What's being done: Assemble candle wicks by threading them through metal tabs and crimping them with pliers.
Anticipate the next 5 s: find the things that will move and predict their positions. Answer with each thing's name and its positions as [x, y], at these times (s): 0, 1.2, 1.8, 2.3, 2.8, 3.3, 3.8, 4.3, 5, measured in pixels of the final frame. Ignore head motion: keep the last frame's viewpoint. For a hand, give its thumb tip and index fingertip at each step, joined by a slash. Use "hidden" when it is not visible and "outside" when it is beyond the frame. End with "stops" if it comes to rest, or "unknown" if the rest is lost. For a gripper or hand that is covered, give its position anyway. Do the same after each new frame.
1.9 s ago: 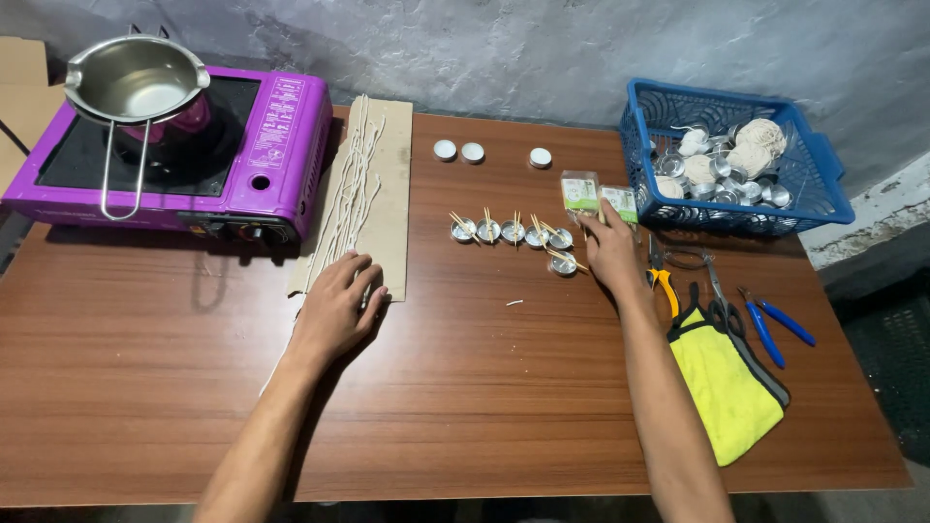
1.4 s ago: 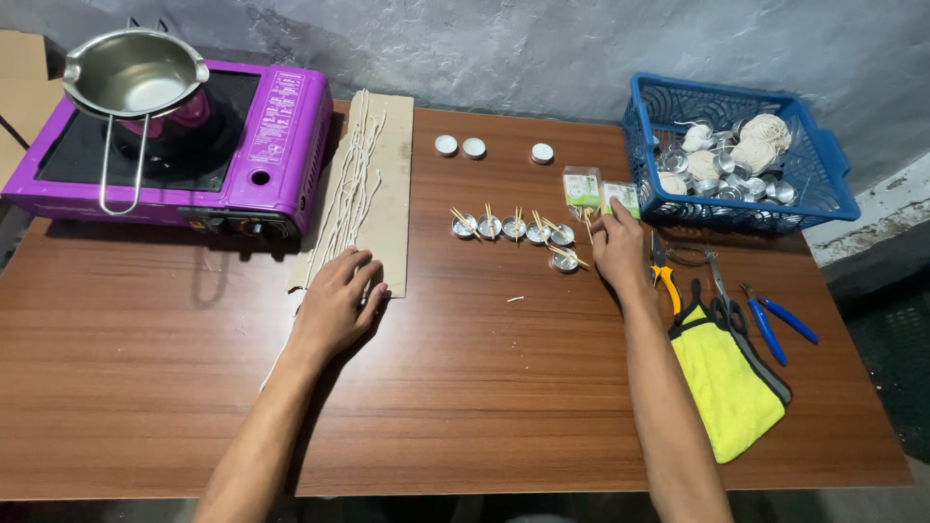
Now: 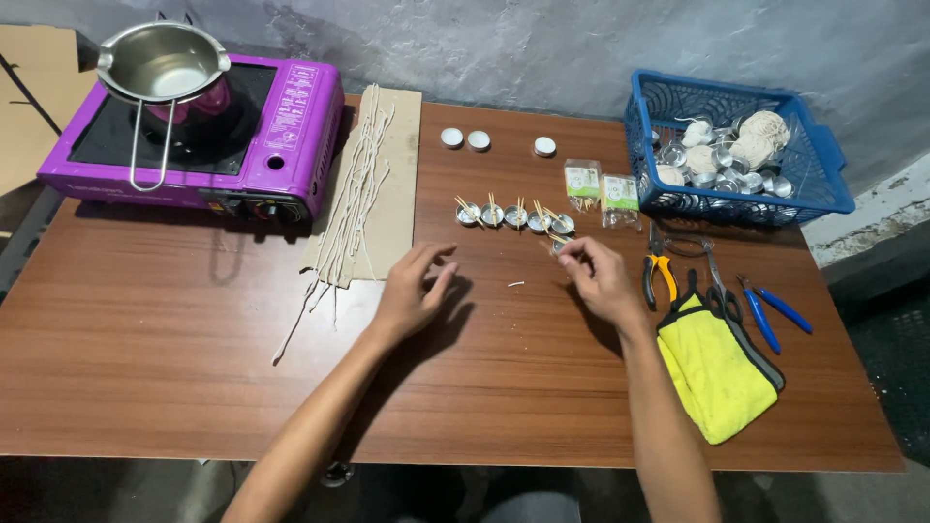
pair of wooden toothpicks: [558, 241] [500, 278] [501, 282] [504, 276] [503, 274] [505, 271] [504, 269] [507, 274] [506, 278]
short white wick piece: [516, 283] [516, 283] [516, 283] [516, 283] [516, 283] [516, 283] [529, 263] [521, 270] [508, 276]
left hand: [456, 267]/[457, 248] [494, 282]/[499, 275] [495, 284]/[499, 278] [493, 283]/[496, 279] [491, 281]/[496, 277] [487, 278]/[491, 274] [483, 274]/[488, 273] [489, 280]/[493, 275] [488, 281]/[493, 275]
right hand: [564, 261]/[561, 254] [513, 276]/[509, 273] [512, 278]/[508, 275] [517, 275]/[514, 267] [516, 274]/[512, 265] [539, 273]/[535, 261] [541, 266]/[537, 264] [527, 272]/[522, 269] [517, 283]/[513, 266]

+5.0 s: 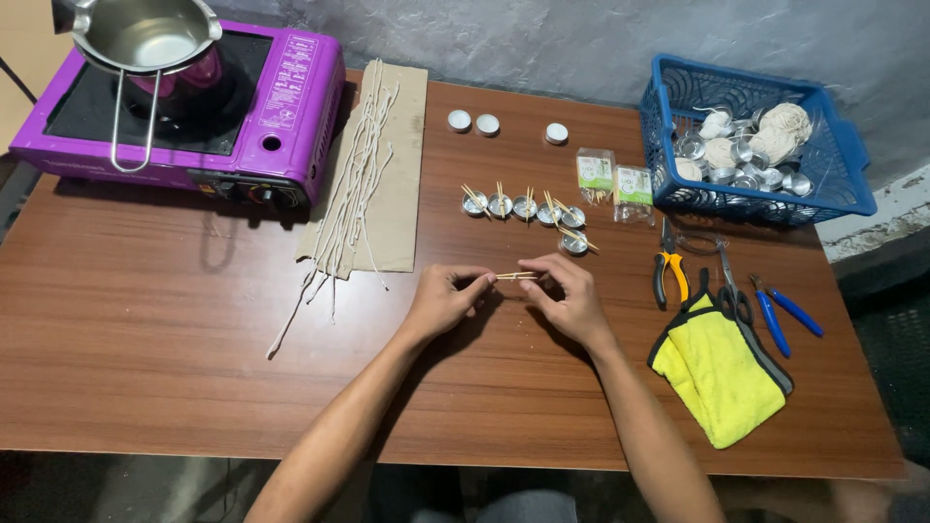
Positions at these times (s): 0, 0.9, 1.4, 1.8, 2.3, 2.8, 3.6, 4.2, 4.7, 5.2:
coil of thin metal wire: [696, 243] [696, 243] [696, 243] [696, 243] [696, 243] [696, 243] [621, 285] [567, 315] [550, 345] [552, 355]
left hand: [492, 279]/[498, 272] [489, 282]/[495, 274] [504, 298]/[510, 279] [496, 300]/[503, 291] [494, 299]/[502, 292] [497, 297]/[503, 289] [495, 297]/[501, 290] [494, 298]/[500, 293] [499, 300]/[504, 297] [498, 306]/[506, 296]
right hand: [522, 282]/[519, 263] [521, 283]/[514, 279] [522, 285]/[516, 281] [521, 286]/[512, 283] [521, 287]/[514, 283] [520, 284]/[514, 281] [660, 220]/[663, 208] [581, 264]/[590, 245] [525, 297]/[522, 272] [527, 298]/[519, 274]

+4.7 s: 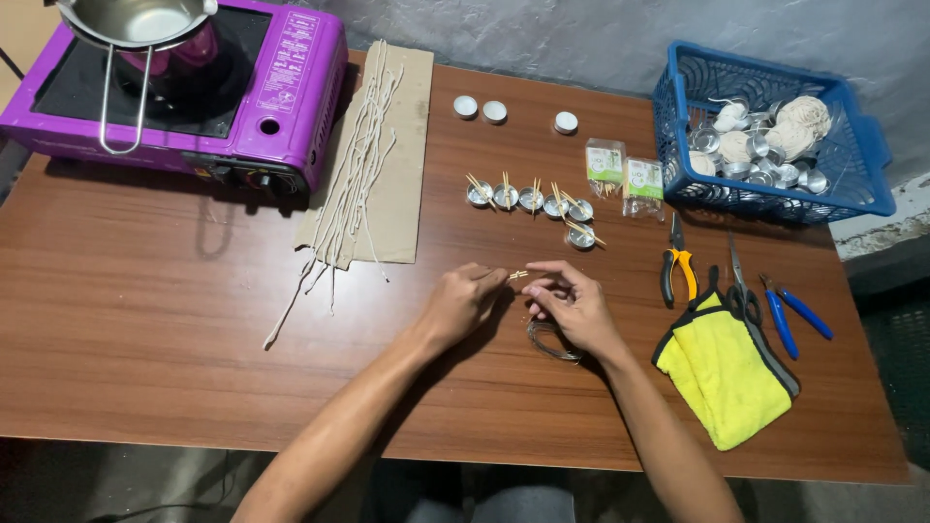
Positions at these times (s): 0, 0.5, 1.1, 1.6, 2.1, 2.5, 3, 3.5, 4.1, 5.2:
pair of wooden toothpicks: [514, 275] [517, 278] [530, 288] [529, 288] [529, 295] [534, 311] [531, 315] [525, 307] [526, 290] [531, 311]
short white wick piece: [516, 275] [519, 278] [526, 286] [527, 286] [528, 293] [529, 309] [527, 315] [525, 307] [523, 289] [530, 311]
coil of thin metal wire: [554, 340] [555, 350] [556, 356] [566, 353] [571, 344] [577, 341] [564, 314] [562, 307] hidden hidden
left hand: [503, 293]/[508, 290] [501, 299]/[509, 289] [507, 302]/[517, 297] [510, 306]/[522, 300] [513, 304]/[528, 298] [514, 318]/[527, 315] [510, 325]/[524, 321] [512, 318]/[522, 316] [510, 301]/[523, 294] [519, 321]/[531, 318]
right hand: [529, 290]/[526, 264] [532, 292]/[523, 267] [531, 299]/[527, 279] [537, 298]/[528, 282] [539, 299]/[529, 289] [539, 302]/[528, 296] [532, 327]/[530, 306] [531, 311]/[533, 304] [538, 306]/[537, 304] [543, 303]/[544, 304]

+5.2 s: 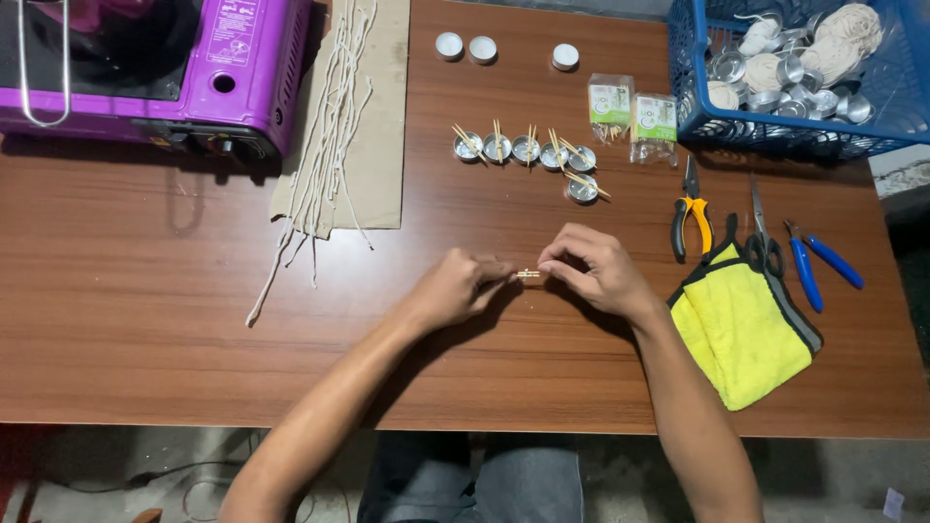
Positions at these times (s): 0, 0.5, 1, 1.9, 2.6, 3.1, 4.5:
pair of wooden toothpicks: [527, 273] [525, 252] [539, 273] [524, 242] [523, 255] [523, 257] [529, 263]
short white wick piece: [526, 273] [521, 253] [533, 273] [519, 242] [522, 255] [522, 257] [529, 263]
left hand: [515, 284]/[527, 280] [508, 261]/[519, 253] [512, 284]/[527, 279] [494, 259]/[507, 250] [507, 269]/[516, 260] [507, 271]/[515, 264] [517, 263]/[524, 273]

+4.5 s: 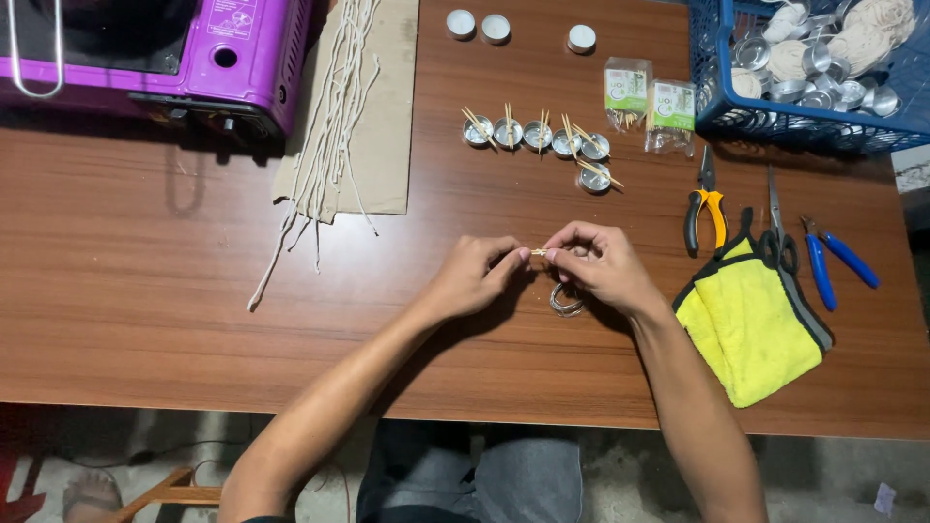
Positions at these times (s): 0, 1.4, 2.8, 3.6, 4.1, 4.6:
pair of wooden toothpicks: [538, 253] [531, 251] [525, 224] [532, 233] stops
short white wick piece: [538, 253] [531, 251] [524, 224] [530, 233] stops
coil of thin metal wire: [567, 298] hidden [570, 259] [580, 265] [581, 266] [591, 255]
blue-handled wire cutters: [830, 260] [830, 260] [830, 260] [818, 252] [726, 279] [579, 284]
left hand: [526, 252]/[533, 263] [515, 253]/[517, 274] [508, 229]/[514, 251] [518, 234]/[520, 260] stops
right hand: [549, 259]/[545, 249] [545, 255]/[549, 251] [568, 245]/[561, 239] [806, 260]/[836, 257] [713, 285]/[719, 278] [565, 285]/[587, 291]

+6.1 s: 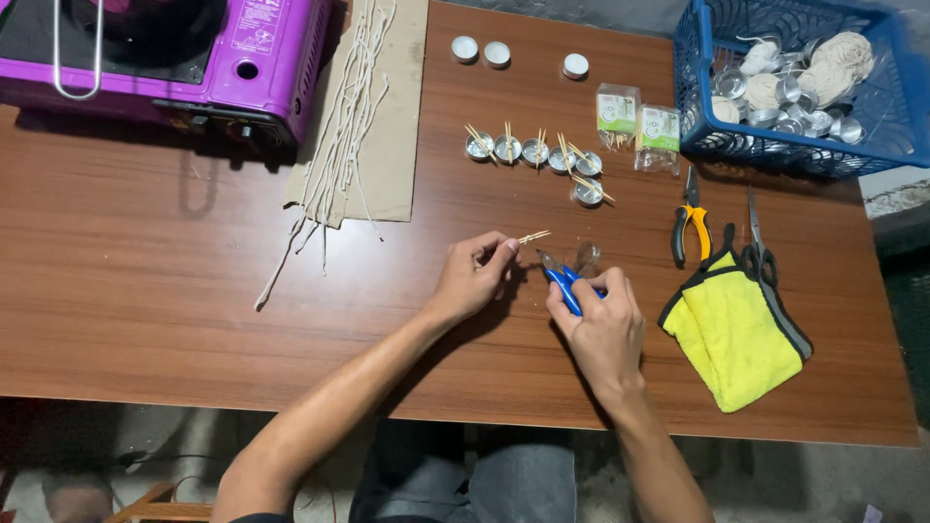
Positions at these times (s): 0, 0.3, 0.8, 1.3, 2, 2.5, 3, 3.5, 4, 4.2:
pair of wooden toothpicks: [530, 237] [530, 239] [533, 240] [537, 250] [535, 254] [534, 256] [536, 260] stops
short white wick piece: [527, 238] [528, 239] [531, 240] [535, 250] [537, 252] [538, 254] [540, 259] stops
coil of thin metal wire: [587, 260] [600, 276] [600, 276] [600, 276] hidden hidden hidden hidden hidden hidden
blue-handled wire cutters: [568, 283] [637, 260] [834, 282] [812, 288] stops
left hand: [512, 243]/[520, 261] [513, 245]/[519, 263] [519, 241]/[520, 269] [520, 252]/[520, 274] [523, 255]/[523, 275] [523, 258]/[524, 278] stops
right hand: [558, 288]/[575, 300] [626, 262]/[646, 278] [823, 283]/[822, 304] [702, 236]/[699, 233] [548, 253]/[548, 251] [544, 260]/[547, 256] stops

